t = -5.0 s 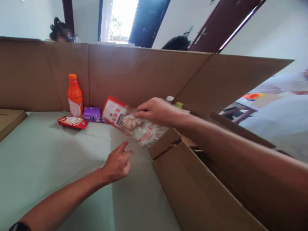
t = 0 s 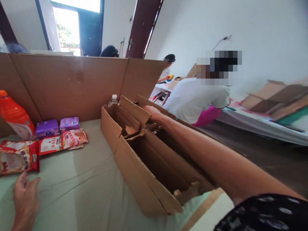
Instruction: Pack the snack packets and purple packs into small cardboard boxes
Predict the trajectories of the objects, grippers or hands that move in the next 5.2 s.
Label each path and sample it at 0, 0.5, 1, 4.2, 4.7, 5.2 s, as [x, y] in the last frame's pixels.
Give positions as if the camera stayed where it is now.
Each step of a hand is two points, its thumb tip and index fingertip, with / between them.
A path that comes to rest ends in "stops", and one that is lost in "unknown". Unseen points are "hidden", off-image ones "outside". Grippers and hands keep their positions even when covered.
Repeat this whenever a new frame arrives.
large rice cracker bag: hidden hidden [130, 110] [63, 155] stops
red and cream snack packet: hidden hidden hidden hidden [228, 131] [225, 123]
left hand: [39, 174]/[28, 170] [91, 153]/[94, 145] [144, 121]/[143, 114] [62, 176]/[62, 167] [73, 173]/[74, 165] [78, 177]/[81, 169]

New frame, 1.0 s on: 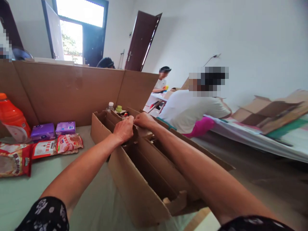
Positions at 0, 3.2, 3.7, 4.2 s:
large rice cracker bag: [126, 117] [56, 157] stops
red and cream snack packet: hidden hidden [218, 143] [214, 134]
left hand: [138, 128]/[137, 121] [54, 179]/[55, 169] [65, 176]/[66, 168] [69, 180]/[73, 172]
right hand: [131, 121]/[135, 120] [186, 133]/[187, 134] [193, 129]/[195, 129] [217, 120]/[206, 121]

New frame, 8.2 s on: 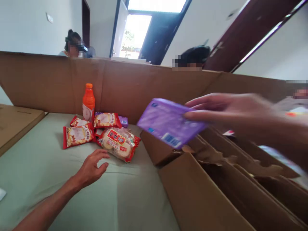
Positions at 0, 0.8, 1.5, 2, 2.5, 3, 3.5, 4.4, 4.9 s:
large rice cracker bag: [119, 142] [119, 142] [113, 139] [115, 134] [114, 139] [114, 139] [114, 139] [118, 141] [142, 172]
purple pack: [171, 123] [89, 118] [85, 117] stops
small cardboard box: [212, 196] [212, 196] [212, 196] [212, 196] [208, 201] [93, 187] [92, 169] [94, 172] [92, 168]
left hand: [105, 163]/[110, 157] [78, 136]/[76, 132] [72, 151]/[69, 141] [78, 157]/[78, 150] [78, 158]/[79, 150] [56, 227]/[54, 175] [71, 188]/[64, 173] [67, 186]/[68, 175] [55, 186]/[47, 164]
right hand: [163, 118]/[167, 113] [92, 115]/[94, 113] [119, 146]/[123, 138] [123, 148]/[130, 137] [213, 205]/[218, 216] outside/[111, 204] [117, 189]/[110, 179] [123, 143]/[127, 143] [141, 164]/[145, 166]

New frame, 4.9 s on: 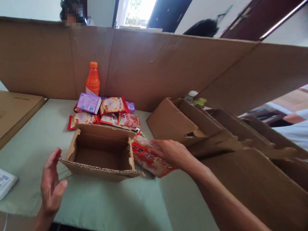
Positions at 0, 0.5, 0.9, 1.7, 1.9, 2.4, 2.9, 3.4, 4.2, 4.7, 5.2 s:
large rice cracker bag: [152, 156] hidden [104, 155] [99, 157] [98, 157] [107, 156] [107, 156] hidden hidden hidden hidden
small cardboard box: [101, 154] [101, 154] [108, 170] [103, 159] [104, 157] [103, 154] [105, 156] [105, 155] [97, 165] [37, 142] [21, 104]
left hand: [65, 174]/[55, 154] [83, 164]/[86, 167] [80, 164]/[79, 164] [77, 171]/[75, 158] [77, 169]/[77, 156] [76, 163]/[70, 141] [82, 150]/[80, 132] [82, 149]/[86, 141] [73, 194]/[72, 165] [19, 155]/[10, 141] [14, 106]/[1, 97]
right hand: [149, 148]/[153, 150] [221, 111]/[213, 141] [120, 150]/[117, 151] unknown

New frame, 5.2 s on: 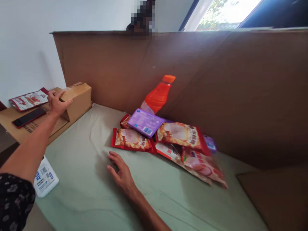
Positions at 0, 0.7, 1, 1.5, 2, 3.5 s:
white power bank with cable: [45, 178] [45, 178] [45, 178] [33, 187] [36, 184] [42, 163]
left hand: [71, 101]/[64, 92] [81, 97]/[68, 82] [111, 137]/[101, 121] [52, 182]/[37, 170] [34, 191]/[44, 174] [52, 161]/[41, 157]
right hand: [108, 166]/[106, 158] [109, 164]/[106, 162] [110, 166]/[106, 164] [108, 168]/[105, 167] stops

